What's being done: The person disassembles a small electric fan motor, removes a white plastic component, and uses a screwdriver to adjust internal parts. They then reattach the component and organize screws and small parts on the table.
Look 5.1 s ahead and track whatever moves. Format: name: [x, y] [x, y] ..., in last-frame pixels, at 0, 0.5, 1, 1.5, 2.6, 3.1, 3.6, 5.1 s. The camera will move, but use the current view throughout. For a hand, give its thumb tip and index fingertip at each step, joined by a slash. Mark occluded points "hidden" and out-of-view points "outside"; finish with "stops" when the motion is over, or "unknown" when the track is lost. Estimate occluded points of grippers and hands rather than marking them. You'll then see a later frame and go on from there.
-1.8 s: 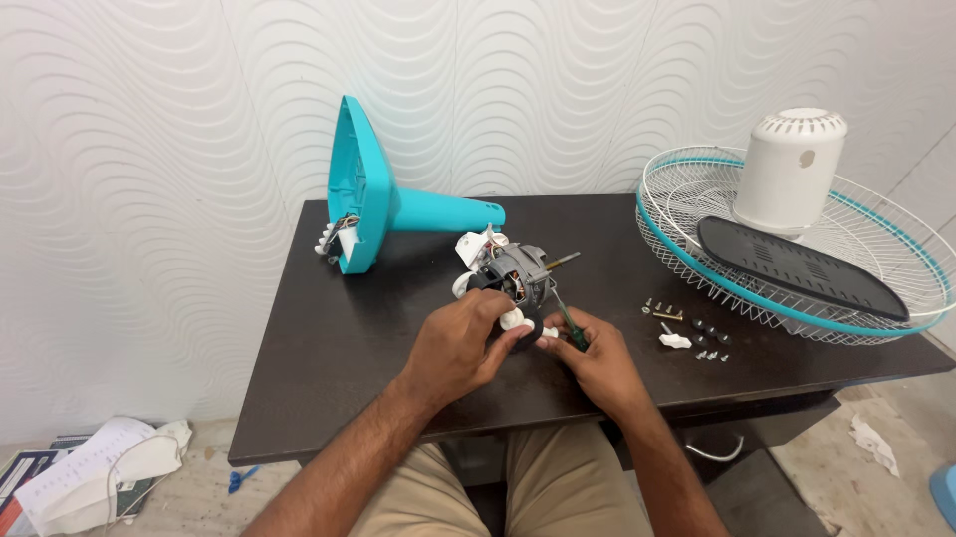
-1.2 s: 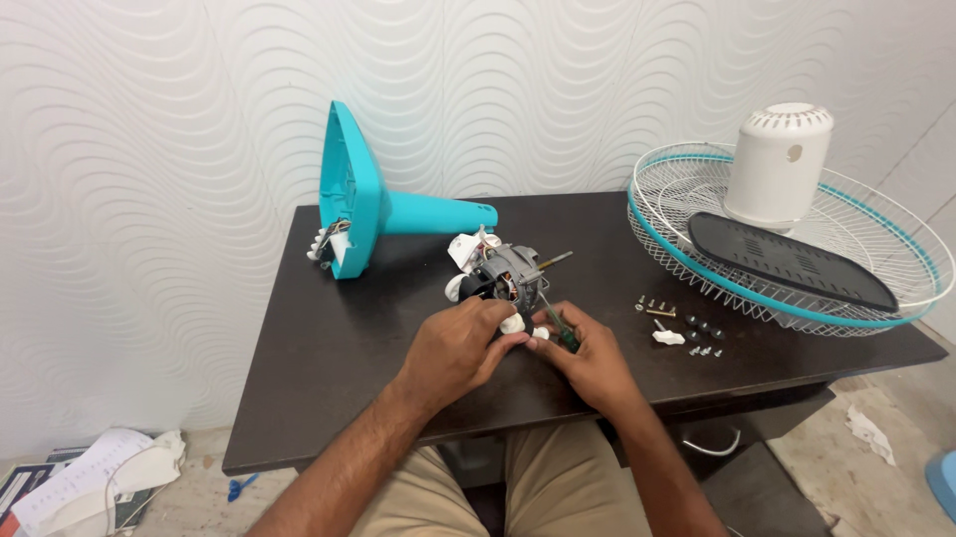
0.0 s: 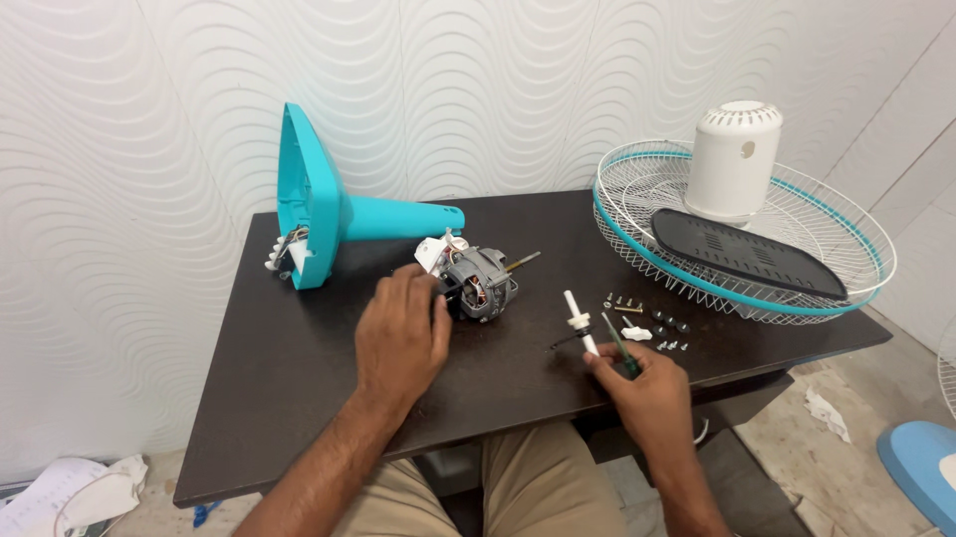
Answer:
green-handled screwdriver: [623, 349] [621, 343] [626, 345] [573, 357] [504, 321] [509, 319] [500, 319] [526, 280]
grey fan motor assembly: [481, 283] [481, 283] [481, 283] [475, 291] [464, 288] [461, 286] [448, 285] [429, 291]
left hand: [442, 301]/[432, 282] [411, 296]/[407, 289] [417, 301]/[414, 296] [416, 304]/[413, 303] [427, 313]/[404, 267] [426, 305]/[415, 270] [402, 279]/[398, 255] [373, 273]/[383, 282]
right hand: [592, 357]/[599, 355] [599, 353]/[614, 356] [599, 348]/[616, 348] [545, 354]/[547, 342] [498, 317]/[486, 308] [498, 316]/[484, 315] [478, 320]/[480, 310] [515, 292]/[523, 298]

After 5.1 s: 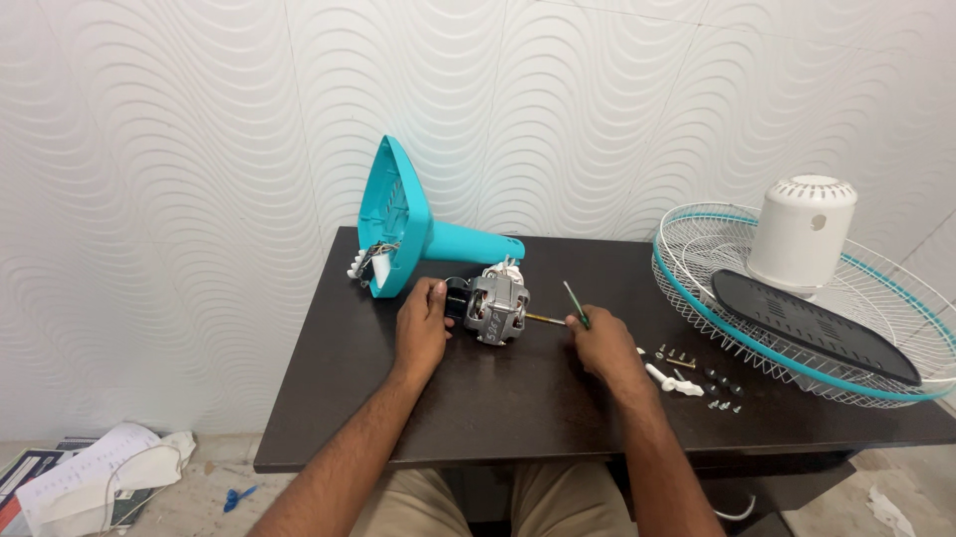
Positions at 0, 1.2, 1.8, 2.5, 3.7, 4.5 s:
green-handled screwdriver: [580, 310] [558, 339] [576, 327] [568, 337] [582, 354] [582, 348]
grey fan motor assembly: [491, 307] [502, 311] [531, 311] [536, 316] [543, 301] [548, 303]
turquoise fan base and stand: [417, 230] [413, 230] [377, 233] stops
left hand: [441, 283]/[447, 293] [450, 300]/[446, 317] [520, 358]/[506, 362] [497, 335]/[487, 330] [527, 318]/[518, 280] [533, 313]/[532, 270]
right hand: [569, 320]/[574, 327] [537, 346]/[542, 331] [557, 326]/[562, 306] [518, 349]/[567, 315] [584, 362]/[574, 345] [573, 350]/[578, 331]

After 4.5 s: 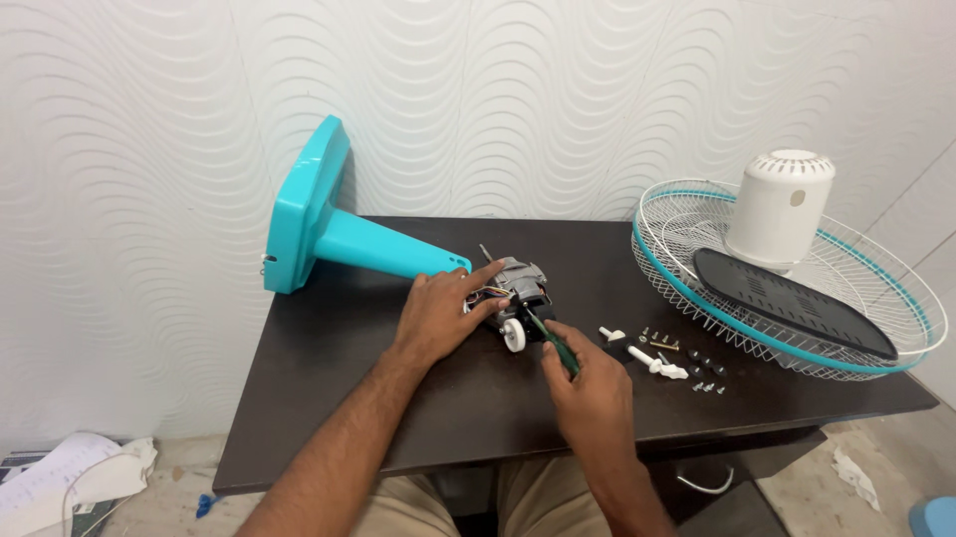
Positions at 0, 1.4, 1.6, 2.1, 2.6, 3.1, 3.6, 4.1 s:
green-handled screwdriver: [556, 342] [586, 356] [576, 346] [567, 321] [559, 309] [576, 331] [565, 339] [561, 339]
turquoise fan base and stand: [330, 227] [320, 228] [322, 227] [317, 233] [319, 235] stops
left hand: [505, 305]/[503, 259] [509, 307]/[489, 272] [513, 309]/[490, 276] [506, 310]/[486, 279] [507, 304]/[485, 269] [519, 283]/[502, 237] [538, 297]/[512, 273] [540, 293]/[511, 267]
right hand: [546, 344]/[551, 323] [581, 361]/[574, 338] [571, 352]/[562, 328] [562, 329]/[554, 306] [556, 319]/[544, 299] [577, 337]/[564, 325] [571, 344]/[556, 339] [566, 338]/[546, 336]

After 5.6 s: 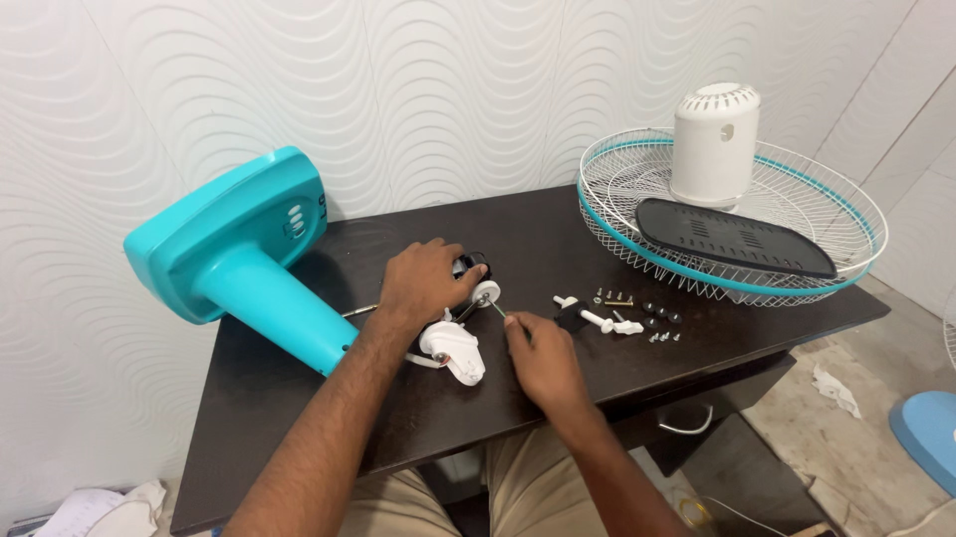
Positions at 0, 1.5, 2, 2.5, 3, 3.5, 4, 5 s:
green-handled screwdriver: [514, 322] [508, 323] [500, 315] [498, 325] [497, 317] [495, 317] [500, 323] [502, 320]
right hand: [512, 320]/[511, 320] [503, 326]/[504, 306] [504, 319]/[503, 302] [499, 342]/[504, 315] [493, 318]/[493, 296] [494, 317]/[500, 321] [493, 331]/[498, 320] [495, 324]/[502, 313]

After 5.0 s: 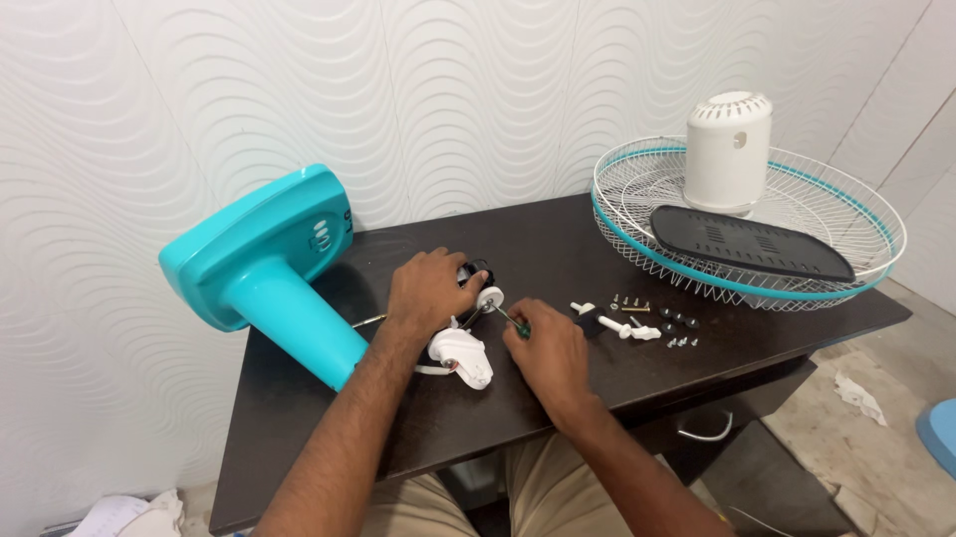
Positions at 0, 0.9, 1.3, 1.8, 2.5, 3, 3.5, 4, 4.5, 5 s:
left hand: [483, 276]/[462, 264] [483, 276]/[463, 265] [484, 276]/[461, 267] [483, 276]/[460, 265] [473, 308]/[456, 266] [471, 309]/[456, 269] [471, 305]/[455, 266] [487, 292]/[454, 264] [490, 287]/[455, 275] [496, 288]/[459, 277]
right hand: [509, 327]/[516, 317] [511, 324]/[514, 313] [506, 318]/[509, 320] [522, 335]/[518, 326] [509, 330]/[492, 326] [510, 320]/[492, 328] [508, 336]/[503, 315] [505, 326]/[507, 317] [499, 328]/[503, 325] [504, 326]/[490, 330]

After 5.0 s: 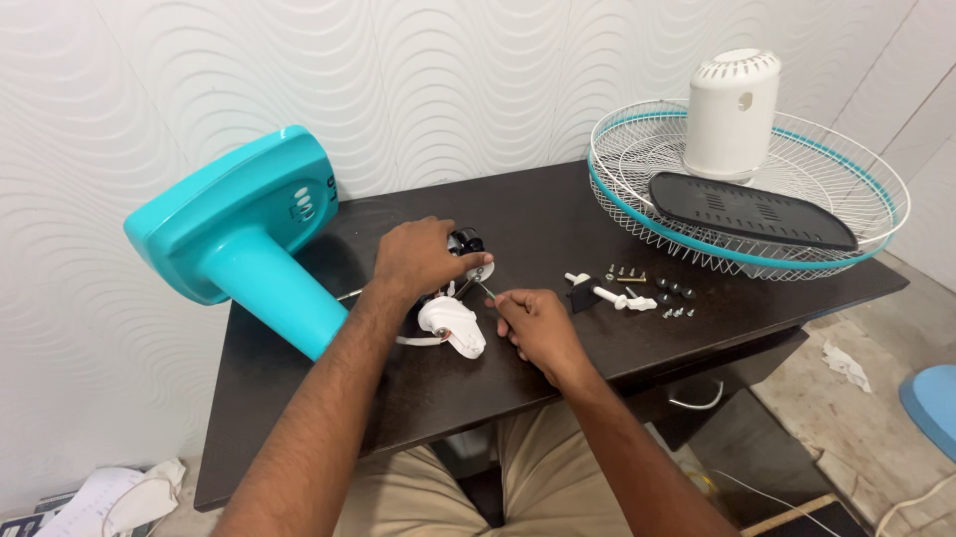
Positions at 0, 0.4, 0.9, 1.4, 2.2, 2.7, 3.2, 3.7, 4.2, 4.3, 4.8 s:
left hand: [490, 263]/[453, 252] [480, 267]/[450, 239] [484, 265]/[451, 236] [481, 261]/[447, 238] [473, 237]/[447, 244] stops
right hand: [499, 302]/[486, 306] [498, 302]/[485, 307] [497, 295]/[485, 307] [492, 297]/[497, 296] [496, 298]/[506, 301] [495, 293]/[499, 306] [505, 296]/[505, 276] [507, 291]/[501, 288] [504, 295]/[503, 295] [500, 284]/[499, 283] [504, 287]/[493, 296]

